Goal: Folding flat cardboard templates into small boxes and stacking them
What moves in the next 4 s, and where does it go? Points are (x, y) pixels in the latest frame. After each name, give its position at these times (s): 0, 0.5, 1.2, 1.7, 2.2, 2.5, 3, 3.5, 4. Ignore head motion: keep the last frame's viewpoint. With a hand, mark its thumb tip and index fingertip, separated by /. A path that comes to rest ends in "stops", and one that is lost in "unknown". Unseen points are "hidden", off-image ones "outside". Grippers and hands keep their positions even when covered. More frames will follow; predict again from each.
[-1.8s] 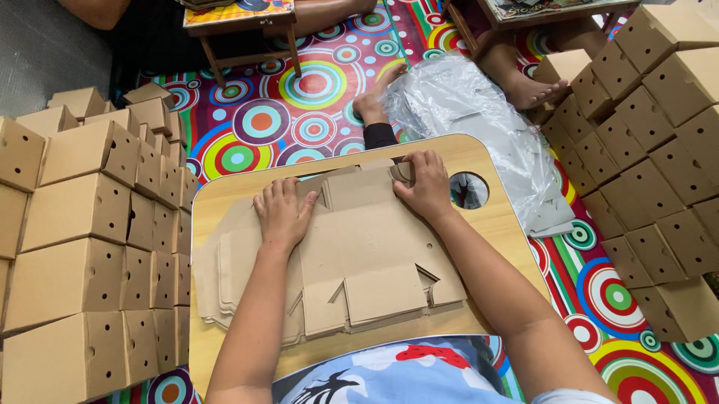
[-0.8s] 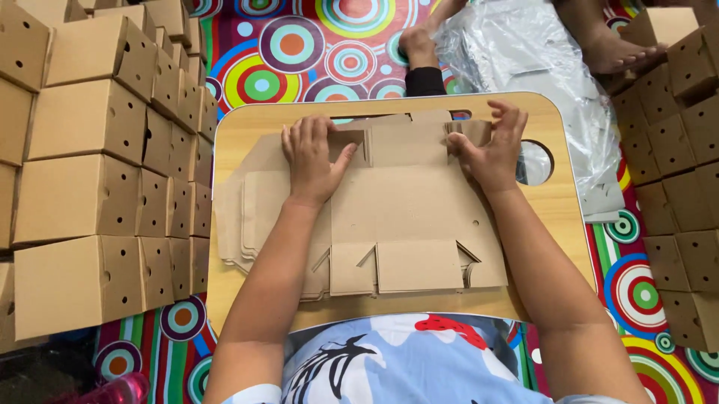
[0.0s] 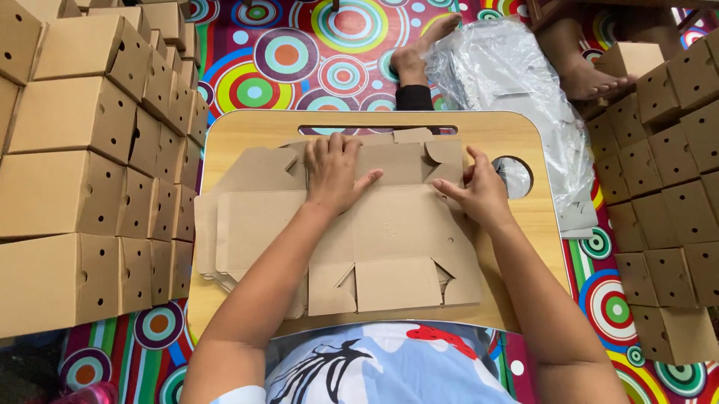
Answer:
brown cardboard box template: (376, 222) (379, 230) (360, 218) (367, 222) (367, 223) (367, 220) (368, 222) stops
left hand: (382, 175)/(358, 146) (389, 215)/(374, 215) (354, 155)/(337, 141) (366, 165)/(353, 135) (373, 171)/(367, 136) (363, 161)/(363, 143) (368, 166)/(369, 158) (374, 172)/(370, 171) (373, 171)/(370, 168)
right hand: (436, 186)/(470, 149) (468, 190)/(484, 175) (418, 165)/(438, 154) (423, 165)/(447, 134) (425, 162)/(445, 126) (425, 163)/(437, 132) (435, 160)/(435, 142) (438, 159)/(443, 157) (433, 160)/(428, 148)

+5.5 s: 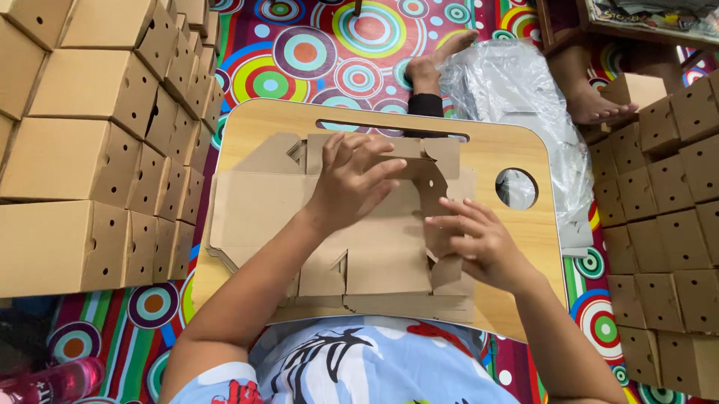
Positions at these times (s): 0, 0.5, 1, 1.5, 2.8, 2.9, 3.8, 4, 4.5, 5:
brown cardboard box template: (371, 219) (371, 197) (383, 195) (384, 185) (388, 166) (387, 169) (383, 156) (401, 168) (390, 177) (390, 172)
left hand: (397, 184)/(402, 163) (365, 212)/(376, 214) (382, 209)/(385, 211) (395, 202)/(394, 202) (385, 162)/(379, 139) (393, 171)/(387, 148) (356, 225)/(334, 173) (372, 235)/(311, 117) (393, 219)/(372, 161) (392, 214)/(371, 168)
right hand: (436, 255)/(444, 254) (457, 203)/(452, 201) (441, 211)/(455, 213) (416, 212)/(426, 203) (419, 159)/(419, 171) (418, 161)/(418, 174) (407, 233)/(451, 122) (407, 221)/(414, 130) (422, 152)/(425, 131) (471, 134)/(469, 138)

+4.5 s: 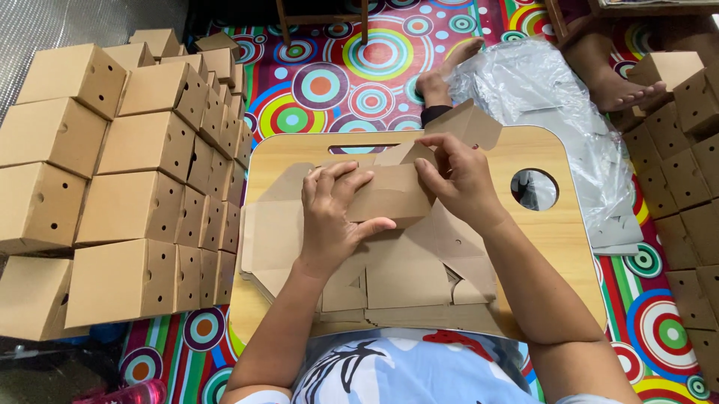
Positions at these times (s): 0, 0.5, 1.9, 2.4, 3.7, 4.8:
brown cardboard box template: (391, 189) (392, 185) (410, 195) (404, 195) (385, 201) (382, 202)
left hand: (395, 228)/(370, 176) (395, 223)/(370, 183) (419, 244)/(410, 178) (421, 238)/(395, 171) (412, 261)/(369, 188) (404, 250)/(364, 190)
right hand: (421, 162)/(421, 142) (468, 139)/(468, 143) (417, 175)/(435, 128) (419, 168)/(432, 130) (397, 204)/(384, 160) (405, 206)/(390, 202)

